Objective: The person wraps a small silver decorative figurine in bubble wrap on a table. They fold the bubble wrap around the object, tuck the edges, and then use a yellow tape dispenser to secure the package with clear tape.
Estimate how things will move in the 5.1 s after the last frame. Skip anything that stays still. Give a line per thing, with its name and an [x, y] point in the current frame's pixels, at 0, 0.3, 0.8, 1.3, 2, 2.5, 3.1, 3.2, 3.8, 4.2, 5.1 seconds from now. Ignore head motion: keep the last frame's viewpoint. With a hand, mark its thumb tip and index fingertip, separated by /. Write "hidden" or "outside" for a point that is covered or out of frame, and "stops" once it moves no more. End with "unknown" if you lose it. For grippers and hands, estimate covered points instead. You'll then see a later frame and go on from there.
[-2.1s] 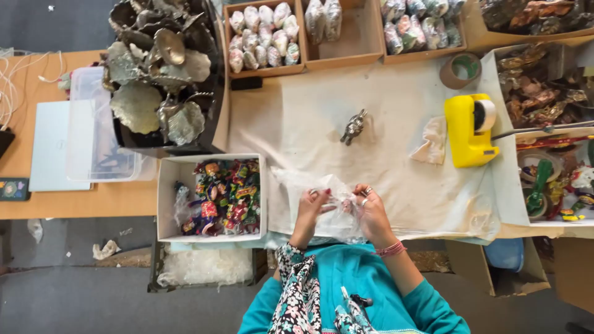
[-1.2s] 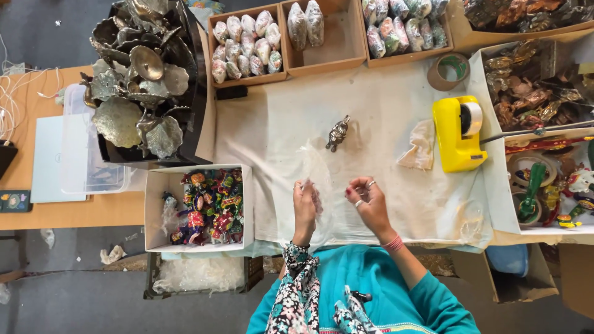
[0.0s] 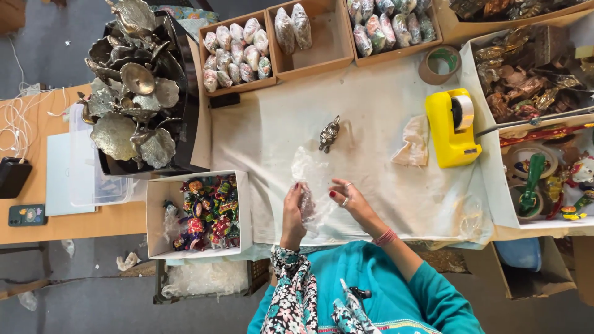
clear bubble wrap sheet: [311, 184] [325, 200] [330, 198] [333, 212] [324, 194] [351, 189] [338, 180] [333, 186] [345, 191] [345, 197] [341, 206]
left hand: [298, 186]/[305, 185] [292, 184]/[305, 190] [284, 195]/[271, 172] [318, 182]/[321, 186] [287, 160]/[292, 167] [287, 176]/[295, 168] [297, 174]/[306, 179] [290, 174]/[297, 173] [330, 197]/[333, 201] [315, 195]/[322, 202] [323, 200]/[335, 205]
right hand: [333, 194]/[333, 181] [351, 183]/[349, 183] [356, 180]/[352, 185] [351, 186]/[344, 192] [359, 183]/[356, 185] [393, 172]/[385, 176] [382, 178]/[365, 176] [359, 191]/[354, 186] [363, 180]/[352, 174] [369, 178]/[360, 174] [362, 184]/[357, 179]

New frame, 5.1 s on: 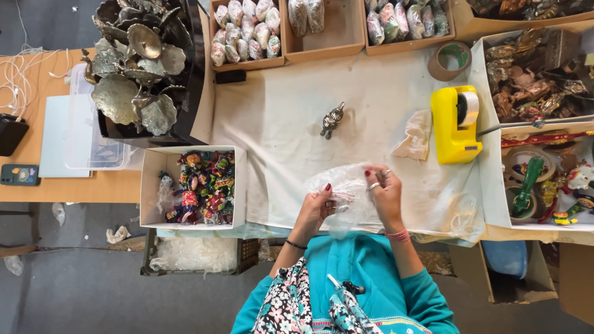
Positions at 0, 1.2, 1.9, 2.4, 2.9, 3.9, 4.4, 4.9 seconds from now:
clear bubble wrap sheet: [345, 193] [308, 202] [286, 171] [289, 172] [312, 177] [343, 182] [351, 174] [341, 174]
left hand: [328, 186]/[339, 192] [327, 185]/[333, 189] [279, 160]/[290, 173] [309, 171]/[310, 165] [323, 179]/[319, 167] [309, 170]/[335, 179] [296, 180]/[295, 178] [296, 180]/[294, 178]
right hand: [368, 172]/[364, 168] [336, 202]/[337, 193] [339, 235]/[333, 231] [457, 219]/[464, 222] [495, 223]/[504, 226] [359, 185]/[353, 180] [381, 157]/[384, 153] [339, 179]/[338, 159]

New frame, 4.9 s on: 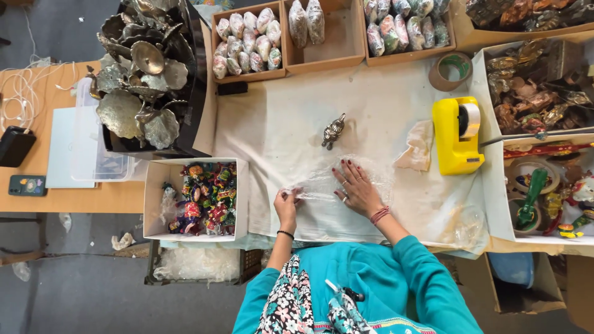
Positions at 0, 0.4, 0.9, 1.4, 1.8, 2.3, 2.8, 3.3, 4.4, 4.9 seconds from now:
clear bubble wrap sheet: [339, 184] [336, 186] [334, 186] [345, 195] [322, 181] [316, 196] [322, 204] [325, 202] [315, 191] [338, 189]
left hand: [294, 189]/[292, 188] [281, 188]/[268, 184] [279, 185]/[269, 181] [303, 186]/[294, 179] [306, 192]/[303, 186] [272, 183]/[273, 175] [319, 197]/[318, 198] [312, 193]/[308, 181] [259, 172]/[273, 174] [283, 170]/[286, 172]
right hand: [336, 189]/[335, 168] [335, 194]/[333, 170] [334, 193]/[329, 171] [310, 196]/[314, 170] [328, 186]/[324, 181] [349, 170]/[343, 172] [330, 184]/[329, 189] [341, 179]/[331, 186] [365, 187]/[360, 185] [380, 163]/[385, 158]

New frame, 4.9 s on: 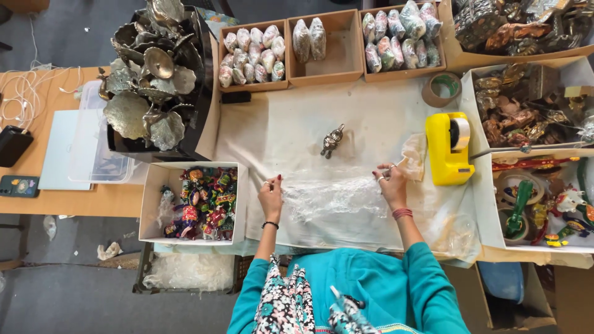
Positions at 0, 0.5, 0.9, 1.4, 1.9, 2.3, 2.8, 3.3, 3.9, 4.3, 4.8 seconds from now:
clear bubble wrap sheet: [332, 198] [327, 194] [334, 194] [328, 193] [328, 193] [328, 193] [345, 201] [335, 199] [323, 195] stops
left hand: [278, 176]/[282, 179] [277, 175]/[270, 174] [347, 199]/[340, 176] [346, 199]/[341, 175] [332, 198]/[319, 172] [308, 196]/[299, 178] [369, 221]/[368, 215] [377, 229]/[379, 223] [359, 242]/[359, 234] [289, 254]/[287, 252] [280, 243]/[275, 238]
right hand: [374, 172]/[378, 168] [374, 175]/[378, 169] [377, 178]/[380, 169] [359, 185]/[363, 171] [342, 202]/[348, 176] [344, 197]/[353, 174] [391, 179]/[366, 173] [392, 180]/[365, 174] [372, 185]/[356, 180] [361, 181]/[351, 176] [370, 185]/[365, 174]

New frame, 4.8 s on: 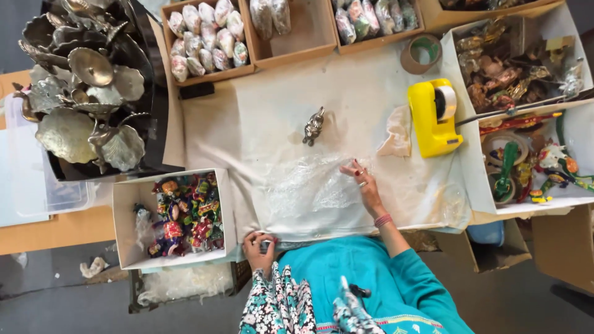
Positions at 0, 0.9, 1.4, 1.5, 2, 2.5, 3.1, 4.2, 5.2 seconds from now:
clear bubble wrap sheet: [311, 186] [311, 186] [315, 181] [317, 182] [334, 179] [334, 179] [334, 179] [337, 182] [352, 170]
small silver figurine: [314, 126] [314, 126] [342, 138] [358, 148] [334, 168] [341, 174] [334, 178] stops
left hand: [272, 242]/[267, 238] [350, 201]/[344, 170] [344, 193]/[337, 165] [341, 181]/[334, 163] [368, 191]/[363, 170] [325, 194]/[321, 194] [311, 189]/[310, 188] [295, 193]/[293, 197] [339, 180]/[334, 186]
right hand: [359, 171]/[351, 159] [324, 138]/[320, 104] [336, 142]/[348, 125] [371, 137]/[370, 130] [335, 160]/[334, 156] [336, 169]/[345, 159] [329, 178]/[334, 165] [332, 187]/[342, 162] [339, 193]/[342, 182]

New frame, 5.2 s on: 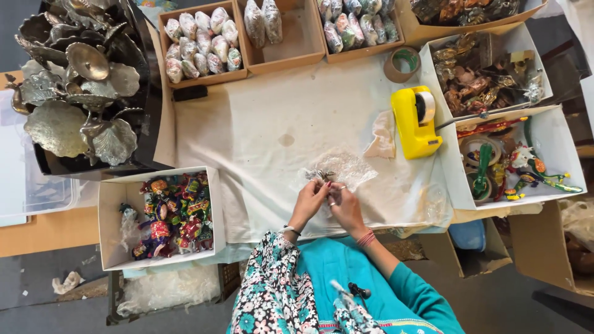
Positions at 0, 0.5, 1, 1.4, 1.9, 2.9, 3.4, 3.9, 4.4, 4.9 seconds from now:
clear bubble wrap sheet: [339, 173] [337, 178] [333, 178] [327, 184] [318, 194] [333, 188] [335, 183] [335, 190] [348, 178] [350, 175]
small silver figurine: [325, 179] [325, 179] [317, 186] [318, 184] [332, 182] [344, 173] [344, 173] [344, 173] [344, 173] [357, 170]
left hand: [326, 184]/[322, 190] [313, 185]/[295, 160] [307, 221]/[308, 219] [293, 228]/[294, 226] [282, 229]/[283, 226] [322, 210]/[320, 208] [331, 214]/[329, 212] [316, 231]/[314, 206] [328, 174]/[327, 171] [342, 153]/[336, 153]
right hand: [327, 197]/[330, 186] [333, 195]/[330, 192] [316, 205]/[327, 168] [320, 195]/[328, 172] [331, 191]/[347, 174] [322, 215]/[337, 183] [332, 217]/[332, 197] [361, 217]/[357, 213] [368, 184]/[364, 191] [366, 171]/[367, 173]

